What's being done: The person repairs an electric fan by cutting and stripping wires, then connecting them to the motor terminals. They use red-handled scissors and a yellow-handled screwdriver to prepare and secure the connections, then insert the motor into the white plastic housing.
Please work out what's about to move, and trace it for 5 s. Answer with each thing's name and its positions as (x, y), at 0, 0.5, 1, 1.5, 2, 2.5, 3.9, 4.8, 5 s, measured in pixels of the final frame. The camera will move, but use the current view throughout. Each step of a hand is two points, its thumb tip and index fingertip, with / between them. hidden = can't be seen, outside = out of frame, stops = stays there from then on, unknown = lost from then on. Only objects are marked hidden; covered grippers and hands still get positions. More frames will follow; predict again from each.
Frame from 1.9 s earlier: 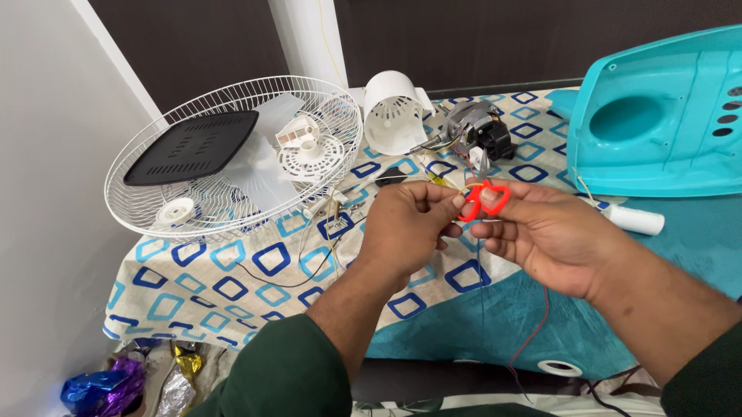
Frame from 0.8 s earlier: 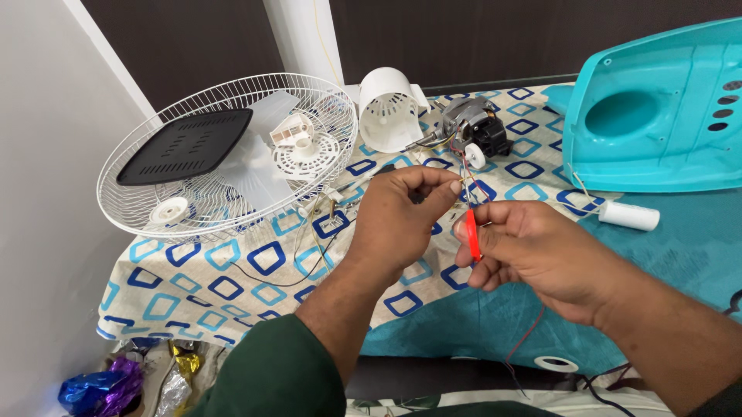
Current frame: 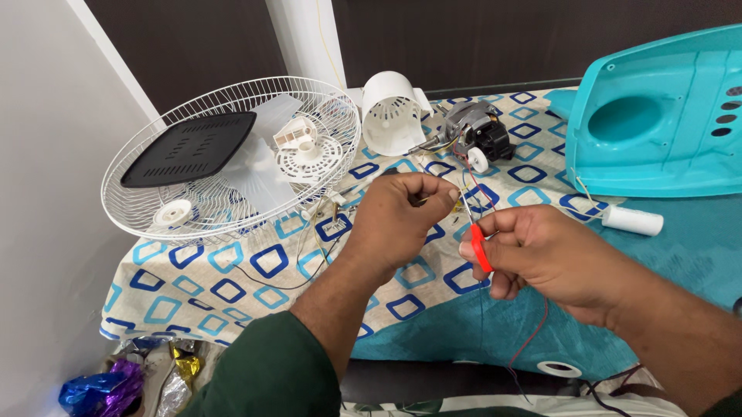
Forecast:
long yellow wire: (450, 193) (449, 190) (434, 190) (433, 192) (456, 188) (456, 188) (458, 185) stops
right hand: (468, 244)/(466, 258) (467, 239)/(468, 250) (471, 235)/(469, 251) (471, 230)/(469, 247) (471, 235)/(469, 247) (472, 233)/(472, 253) (474, 225)/(470, 244) (476, 230)/(471, 247) (476, 231)/(469, 248)

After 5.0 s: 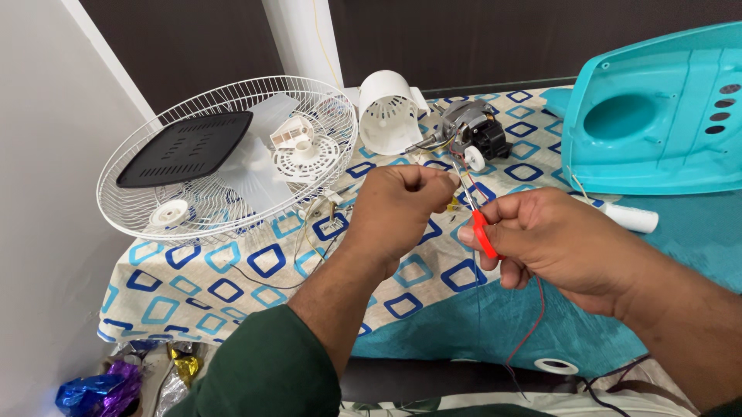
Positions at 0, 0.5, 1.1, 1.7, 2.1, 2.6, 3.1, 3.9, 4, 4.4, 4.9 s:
red-handled scissors: (478, 215) (482, 212) (481, 223) (482, 221) (484, 219) (475, 214) (480, 212) (548, 218) (545, 224) hidden hidden
long yellow wire: (454, 178) (456, 177) (456, 187) (457, 185) (456, 178) (432, 183) (414, 184) (424, 206) (423, 208) (422, 207) (435, 208)
left hand: (453, 179)/(455, 191) (457, 177)/(456, 189) (456, 193)/(454, 195) (455, 185)/(453, 199) (456, 177)/(454, 201) (449, 179)/(445, 185) (429, 167)/(424, 178) (455, 184)/(458, 202) (456, 184)/(460, 202) (457, 187)/(460, 207) (461, 204)/(458, 203)
right hand: (475, 229)/(468, 246) (479, 222)/(475, 245) (472, 233)/(476, 255) (473, 233)/(475, 252) (469, 227)/(473, 250) (461, 215)/(466, 246) (474, 217)/(471, 243) (560, 220)/(567, 219) (557, 216)/(567, 219) (493, 197)/(486, 166) (476, 188)/(473, 216)

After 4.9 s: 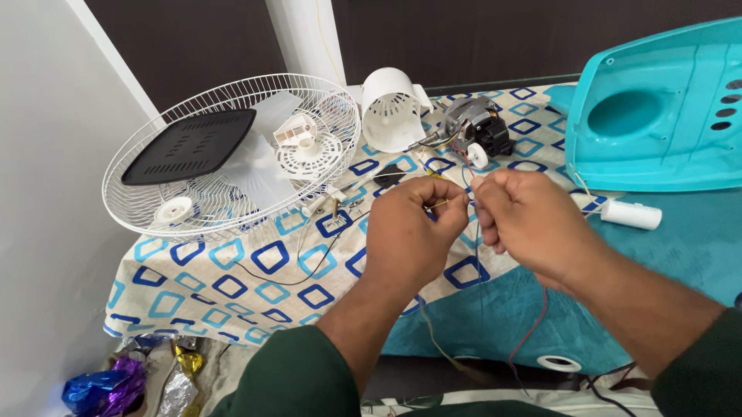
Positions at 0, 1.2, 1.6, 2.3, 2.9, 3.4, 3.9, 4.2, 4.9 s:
long yellow wire: (438, 205) (426, 203) (421, 302) (399, 305) (437, 209) (411, 302) (406, 307) (407, 302) (385, 265)
left hand: (464, 201)/(461, 200) (444, 198)/(448, 207) (450, 202)/(455, 217) (446, 196)/(450, 209) (464, 210)/(458, 211) (456, 194)/(462, 209) (455, 191)/(459, 204) (448, 196)/(451, 208) (400, 157)/(403, 156)
right hand: (479, 185)/(476, 213) (496, 184)/(473, 202) (464, 212)/(467, 191) (478, 200)/(475, 184) (481, 208)/(489, 215) (471, 205)/(476, 195) (478, 200)/(470, 185) (485, 185)/(480, 190) (490, 157)/(493, 157)

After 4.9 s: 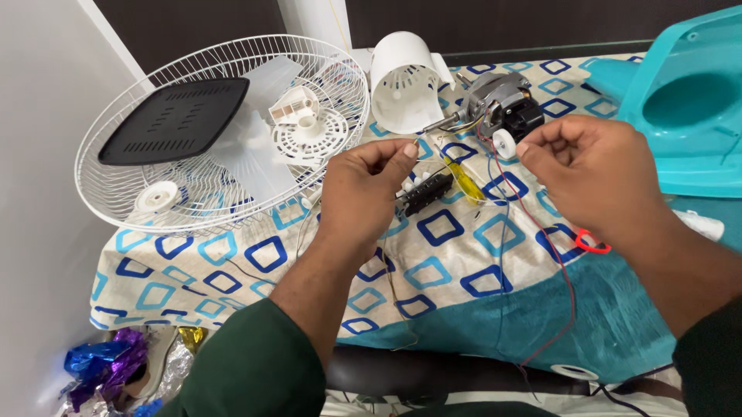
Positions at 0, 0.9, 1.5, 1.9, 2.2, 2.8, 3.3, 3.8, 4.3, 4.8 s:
long yellow wire: (391, 278) (419, 239) (423, 234) (423, 231) (421, 228) (417, 222) stops
short motor lead wire: (437, 144) (444, 118) (452, 124) (451, 116) (454, 118) (455, 101) stops
left hand: (414, 149)/(418, 146) (436, 136)/(429, 143) (444, 132)/(434, 137) (443, 126)/(436, 132) (449, 120)/(445, 126) (449, 103)/(450, 103) (455, 108)/(456, 110) (458, 107)/(458, 107) (456, 109)/(460, 111) (456, 103)/(462, 115)
right hand: (524, 153)/(528, 151) (459, 142)/(445, 109) (463, 143)/(463, 128) (457, 123)/(446, 109) (453, 132)/(453, 128) (451, 110)/(453, 113) (463, 108)/(457, 110) (462, 108)/(458, 104) (462, 113)/(471, 94) (470, 112)/(464, 86)

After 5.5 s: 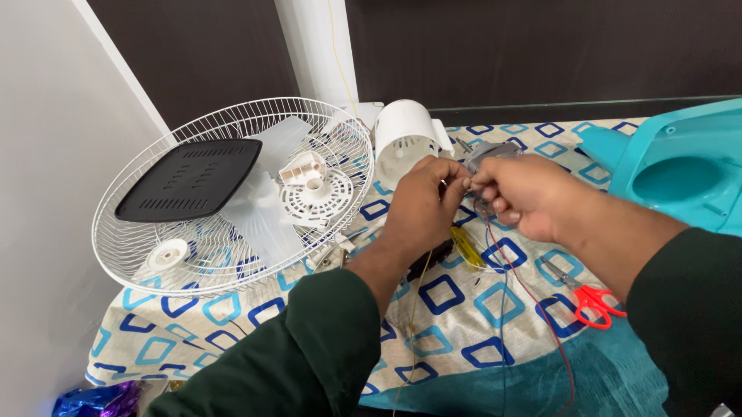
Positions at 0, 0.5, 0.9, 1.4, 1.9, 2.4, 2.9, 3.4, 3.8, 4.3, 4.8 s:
long yellow wire: (417, 287) (415, 290) (413, 293) (413, 295) (411, 305) (412, 295) (414, 296) (414, 297) (411, 297) (415, 294) (416, 292)
short motor lead wire: (472, 184) (469, 182) (470, 187) (468, 186) (470, 189) (466, 186) (468, 189) (470, 189) (463, 180) (457, 182) (449, 184)
left hand: (466, 182)/(462, 178) (468, 180)/(466, 187) (463, 185)/(463, 184) (461, 183)/(461, 186) (466, 187)/(464, 185) (461, 183)/(459, 185) (467, 188)/(464, 189) (464, 187)/(461, 189) (456, 180)/(457, 186) (453, 179)/(455, 181) (443, 181)/(442, 187)
right hand: (478, 176)/(481, 182) (472, 184)/(468, 175) (475, 183)/(475, 194) (473, 196)/(476, 183) (475, 174)/(466, 195) (472, 186)/(477, 170) (474, 175)/(481, 181) (468, 164)/(473, 193) (469, 178)/(467, 170) (458, 185)/(451, 167) (451, 187)/(449, 169)

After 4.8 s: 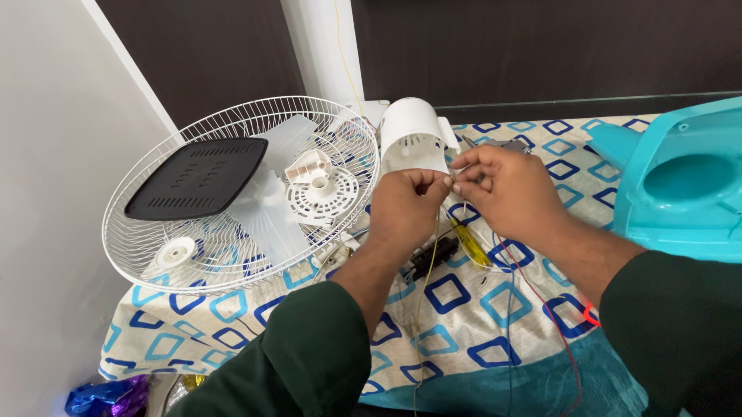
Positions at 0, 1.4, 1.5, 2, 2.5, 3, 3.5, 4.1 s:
right hand: (457, 186)/(455, 168) (454, 192)/(458, 186) (455, 191)/(457, 186) (455, 179)/(455, 187) (452, 184)/(450, 174) (451, 185)/(456, 182) (456, 192)/(459, 185) (453, 183)/(453, 178)

